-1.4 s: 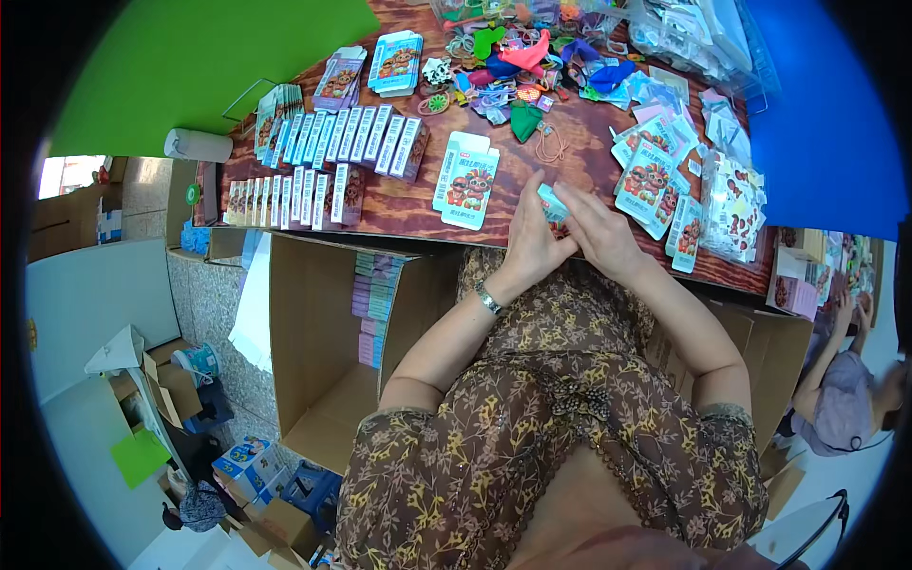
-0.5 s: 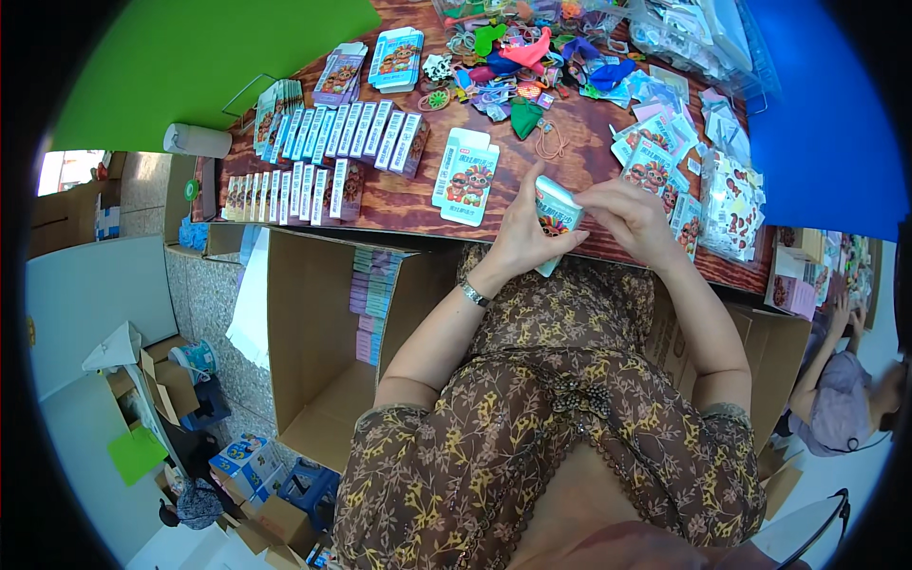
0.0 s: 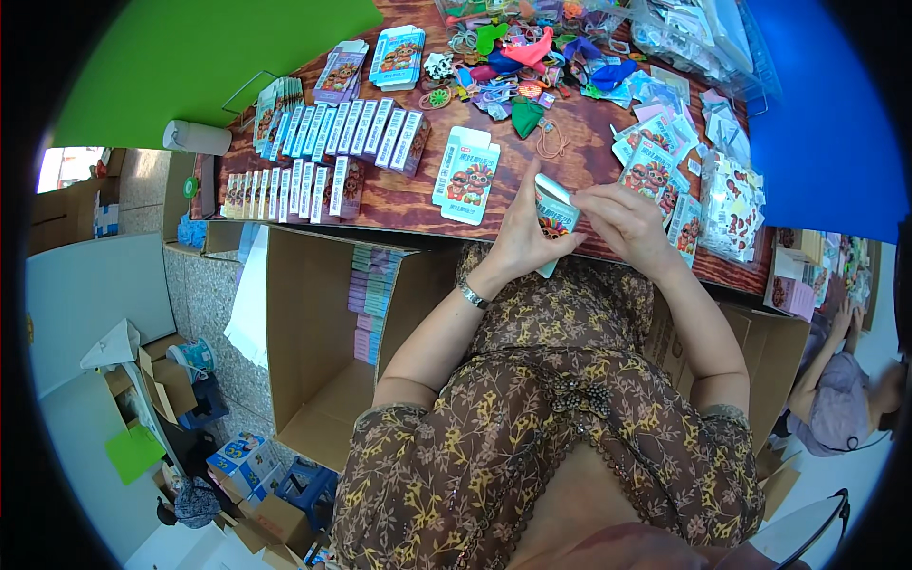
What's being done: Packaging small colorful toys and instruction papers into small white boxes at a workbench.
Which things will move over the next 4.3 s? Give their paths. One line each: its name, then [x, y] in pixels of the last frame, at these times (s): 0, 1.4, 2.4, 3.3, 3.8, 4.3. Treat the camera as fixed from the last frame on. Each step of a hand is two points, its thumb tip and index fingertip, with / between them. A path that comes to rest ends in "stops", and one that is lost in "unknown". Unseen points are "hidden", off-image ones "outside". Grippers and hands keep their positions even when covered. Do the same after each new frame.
light blue cartoon-printed box: [554, 214] [546, 195] [549, 235] [620, 152] stops
light blue cartoon-printed box: [466, 175] [466, 175] [466, 175] [474, 160] [527, 160] [553, 169]
left hand: [579, 239]/[531, 158] [567, 218]/[527, 152] [548, 196]/[547, 181] [486, 182]/[441, 131] [526, 192]/[485, 138] [549, 198]/[507, 157]
right hand: [589, 213]/[577, 199] [564, 208]/[548, 184] [564, 200]/[559, 184] [529, 197]/[523, 160] [527, 196]/[532, 158] [548, 192]/[555, 167]

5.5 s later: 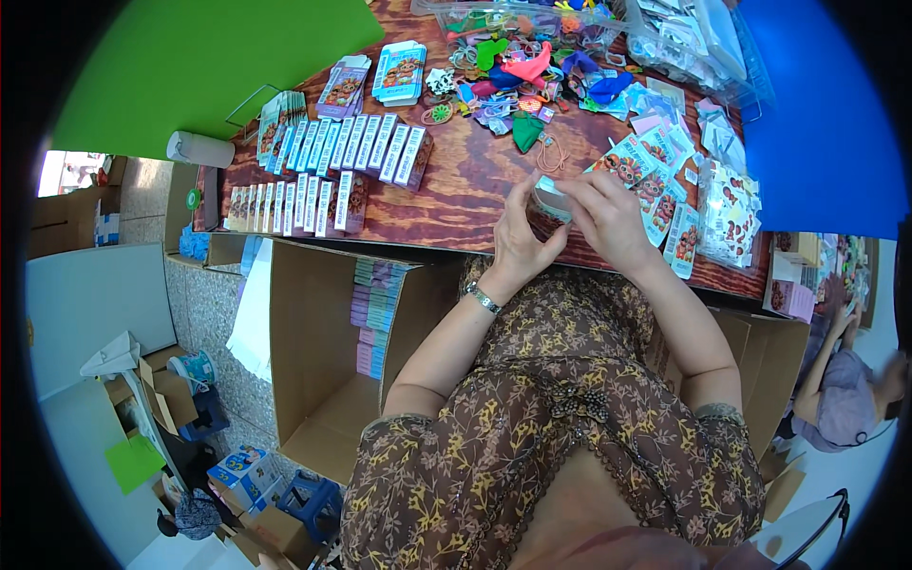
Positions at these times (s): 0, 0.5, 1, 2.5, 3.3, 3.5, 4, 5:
light blue cartoon-printed box: [550, 204] [550, 198] [554, 202] [542, 231] [532, 195] [532, 192] [525, 185] [532, 174]
left hand: [564, 227]/[528, 174] [563, 220]/[527, 166] [568, 221]/[530, 169] [521, 192]/[520, 172] [544, 216]/[520, 173] [542, 216]/[520, 173] [541, 211]/[509, 167] [530, 196]/[517, 146]
right hand: [569, 206]/[563, 188] [580, 204]/[568, 184] [587, 207]/[578, 173] [567, 202]/[559, 183] [653, 127]/[656, 131] [665, 110]/[663, 103] [671, 109]/[680, 96] [563, 181]/[548, 159]

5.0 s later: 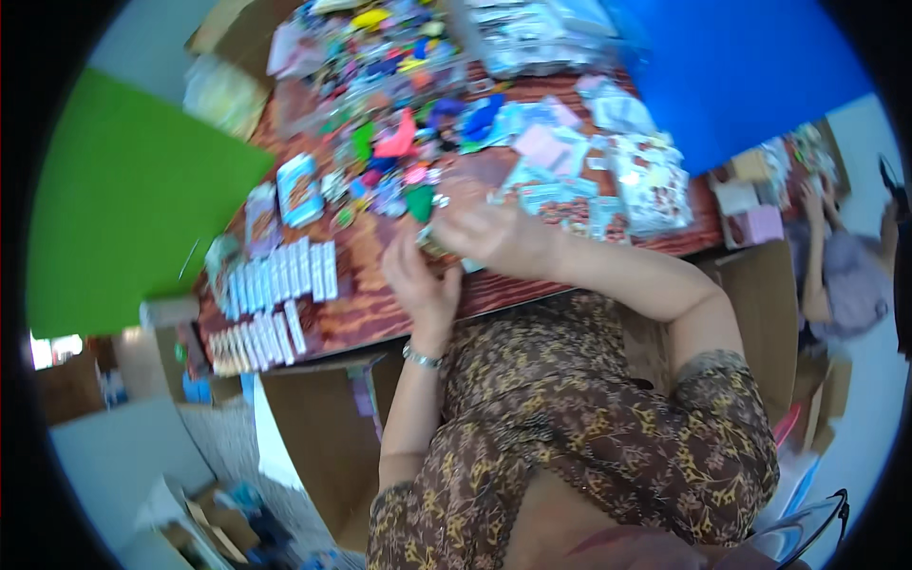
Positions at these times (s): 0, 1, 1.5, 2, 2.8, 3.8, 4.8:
light blue cartoon-printed box: [435, 245] [437, 246] [438, 247] [443, 245] [451, 254] [431, 252] [423, 238]
cartoon sticker sheet: hidden [655, 172] [652, 167] [655, 206] hidden hidden hidden
small wrapped toy: hidden hidden hidden hidden hidden [440, 150] [407, 215]
left hand: [451, 258]/[415, 224] [457, 257]/[412, 221] [461, 259]/[413, 223] [462, 256]/[418, 221] [464, 271]/[416, 237] [448, 266]/[396, 242] [447, 251]/[391, 235]
right hand: [465, 240]/[442, 227] [650, 168]/[654, 165] [649, 158]/[655, 149] [652, 201]/[657, 190] [459, 231]/[443, 215] [459, 177]/[442, 162] [414, 219]/[425, 205]

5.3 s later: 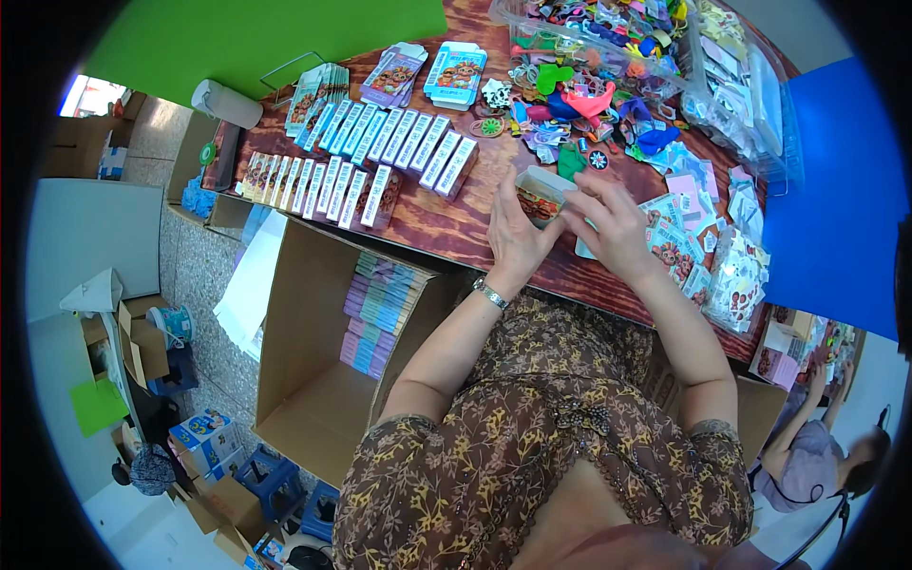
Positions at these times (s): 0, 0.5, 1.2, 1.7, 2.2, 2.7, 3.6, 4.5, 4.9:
light blue cartoon-printed box: [587, 245] [587, 245] [587, 245] [587, 245] [587, 245] [587, 245] [568, 247] [562, 228] [556, 223]
light blue cartoon-printed box: [542, 197] [553, 213] [552, 217] [550, 217] [555, 218] [545, 212] [443, 219] stops
pink paper packet: [683, 190] [683, 190] [683, 190] [683, 190] [683, 190] [683, 190] [683, 190] [695, 183] [697, 176]
left hand: [562, 217]/[511, 169] [537, 238]/[535, 209] [535, 225]/[537, 213] [535, 226]/[529, 209] [535, 230]/[539, 217] [536, 226]/[533, 218] [581, 282]/[577, 203] [574, 259]/[569, 187] [571, 247]/[559, 193]
right hand: [569, 212]/[572, 191] [570, 226]/[564, 206] [572, 215]/[563, 202] [573, 235]/[558, 217] [579, 229]/[579, 208] [570, 225]/[565, 204] [575, 233]/[571, 179] [699, 164]/[708, 166] [716, 157]/[720, 159]

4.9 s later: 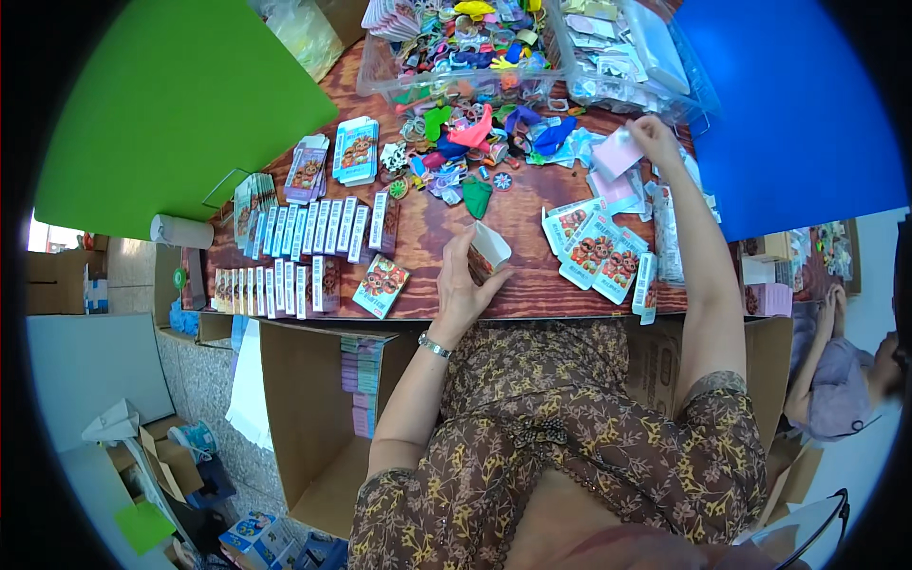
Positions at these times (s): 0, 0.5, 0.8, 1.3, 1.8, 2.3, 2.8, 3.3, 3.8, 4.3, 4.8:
light blue cartoon-printed box: [487, 252] [490, 252] [493, 252] [494, 245] [483, 246] [486, 251] [483, 241] [478, 253] [460, 243] [469, 243] [488, 242]
pink paper packet: [617, 152] [608, 171] [608, 159] [582, 158] [509, 231] [498, 232] [489, 233] [488, 247] [472, 234] hidden hidden
small blue toy packet: hidden hidden hidden hidden hidden hidden hidden [455, 184] [477, 168] [478, 224] hidden
left hand: [505, 270]/[471, 227] [505, 272]/[480, 230] [510, 272]/[483, 229] [506, 264]/[476, 221] [504, 259]/[465, 214] [507, 262]/[467, 215] [506, 264]/[455, 216] [505, 271]/[453, 228] [493, 259]/[433, 221] [497, 254]/[441, 215] [505, 257]/[454, 216]
right hand: [627, 126]/[633, 126] [606, 168]/[611, 145] [616, 141]/[621, 135] [605, 140]/[600, 134] [529, 222]/[514, 210] [508, 245]/[481, 229] [524, 189]/[519, 178] [461, 202]/[455, 186] [497, 161]/[488, 145] [495, 218]/[483, 205] [657, 180]/[657, 170]

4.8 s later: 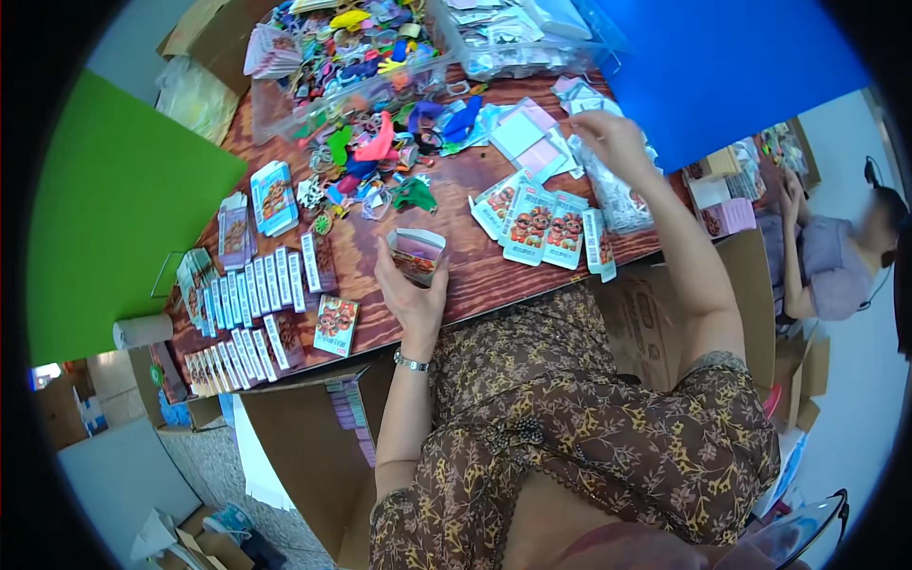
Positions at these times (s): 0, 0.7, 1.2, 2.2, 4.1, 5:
light blue cartoon-printed box: [415, 256] [425, 255] [424, 256] [437, 244] [363, 258] [346, 286]
cartoon sticker sheet: hidden [603, 155] [616, 182] [452, 227] hidden hidden
left hand: [444, 260]/[379, 238] [449, 264]/[393, 235] [448, 264]/[392, 234] [456, 259]/[394, 234] [374, 255]/[343, 237] [383, 290]/[326, 277]
right hand: [575, 134]/[572, 125] [597, 145]/[604, 141] [602, 185]/[614, 177] [466, 228]/[461, 212] [417, 275]/[399, 245] [407, 253]/[407, 240]

